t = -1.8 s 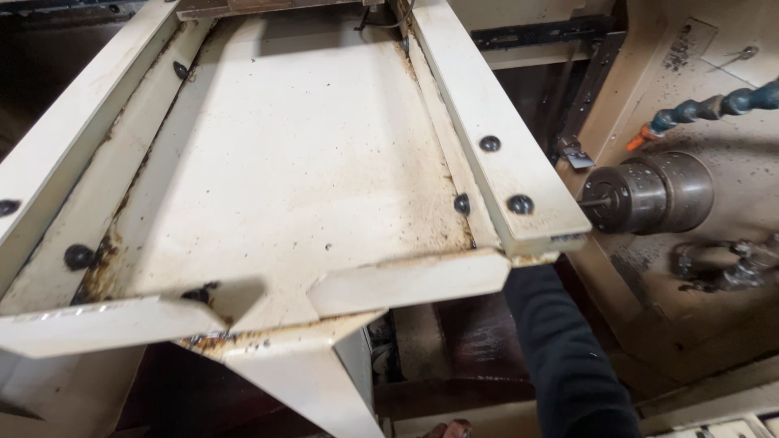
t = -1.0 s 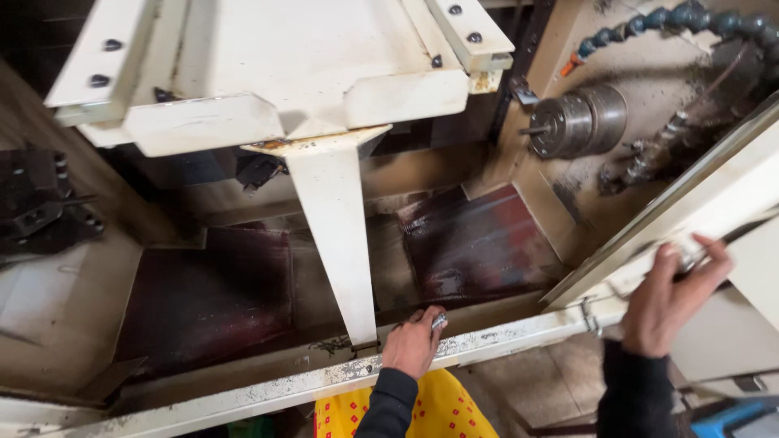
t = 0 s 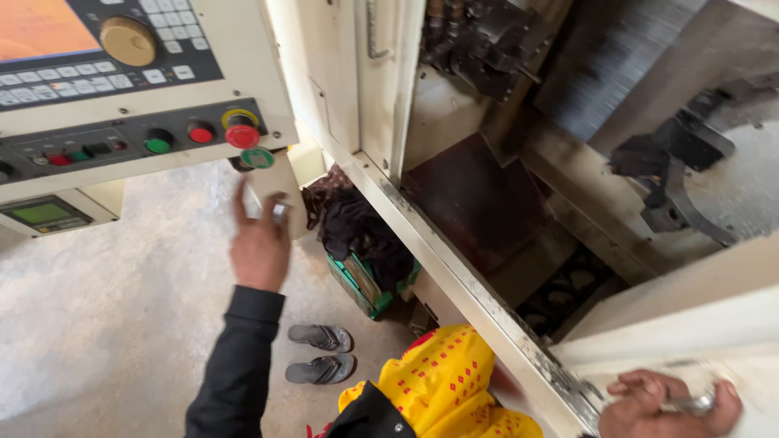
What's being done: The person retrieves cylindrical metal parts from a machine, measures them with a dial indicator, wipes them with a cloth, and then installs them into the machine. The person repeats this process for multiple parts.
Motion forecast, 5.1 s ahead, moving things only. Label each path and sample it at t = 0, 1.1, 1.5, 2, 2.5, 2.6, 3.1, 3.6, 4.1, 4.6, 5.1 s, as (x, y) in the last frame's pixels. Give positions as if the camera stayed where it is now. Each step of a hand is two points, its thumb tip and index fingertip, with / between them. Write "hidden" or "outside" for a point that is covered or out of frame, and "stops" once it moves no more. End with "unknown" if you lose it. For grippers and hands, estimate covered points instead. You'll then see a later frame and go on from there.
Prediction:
cream sliding machine door with windows: (694, 347) outside outside outside outside stops
cream sliding machine door with windows: (377, 79) (396, 70) (464, 97) (667, 199) (746, 369) hidden hidden hidden hidden hidden hidden
cylindrical steel pin: (282, 209) (414, 52) (508, 152) (688, 377) outside outside outside outside outside outside outside
cylindrical steel pin: (278, 214) (403, 53) (500, 152) (670, 371) (674, 433) outside outside outside outside outside outside
left hand: (290, 212)/(284, 199) (428, 58)/(424, 67) (532, 155)/(525, 157) (701, 404)/(726, 400) outside outside outside outside outside outside outside
right hand: (654, 377)/(709, 381) (652, 376)/(716, 384) (675, 391)/(751, 406) (699, 435)/outside outside outside outside outside outside outside outside

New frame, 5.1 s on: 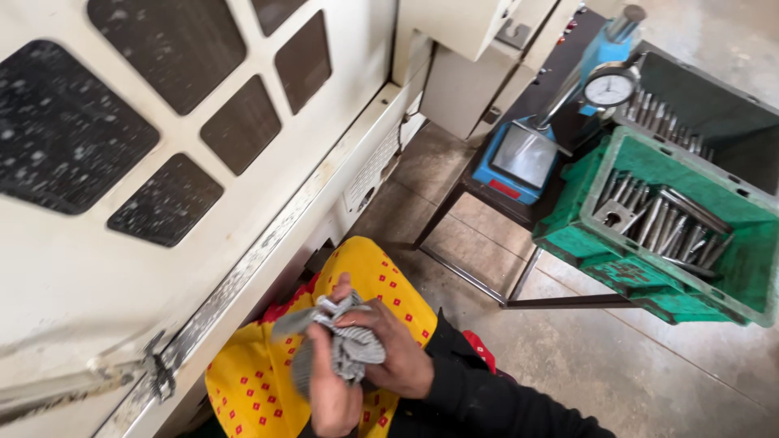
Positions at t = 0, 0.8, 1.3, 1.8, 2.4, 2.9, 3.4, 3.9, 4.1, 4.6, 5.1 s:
grey striped cloth: (338, 341) outside (731, 215) stops
cylindrical steel pin: (337, 339) (362, 300) (394, 286) (519, 200) (557, 151) (558, 154) (565, 156) (570, 148) (571, 144) stops
cylindrical steel pin: (330, 354) (355, 308) (375, 299) (265, 251) stops
left hand: (308, 326)/(343, 294) (334, 295)/(345, 281) (375, 288)/(390, 270) (275, 261)/(276, 230) (278, 258)/(281, 230) stops
right hand: (348, 357)/(341, 319) (770, 221)/outside (418, 304)/(421, 290) (498, 212)/(498, 204) (534, 166)/(548, 161) (535, 170)/(549, 161) (535, 174)/(549, 168) (540, 166)/(553, 164) (542, 163)/(556, 160) (542, 158)/(556, 155) (543, 157)/(558, 154)

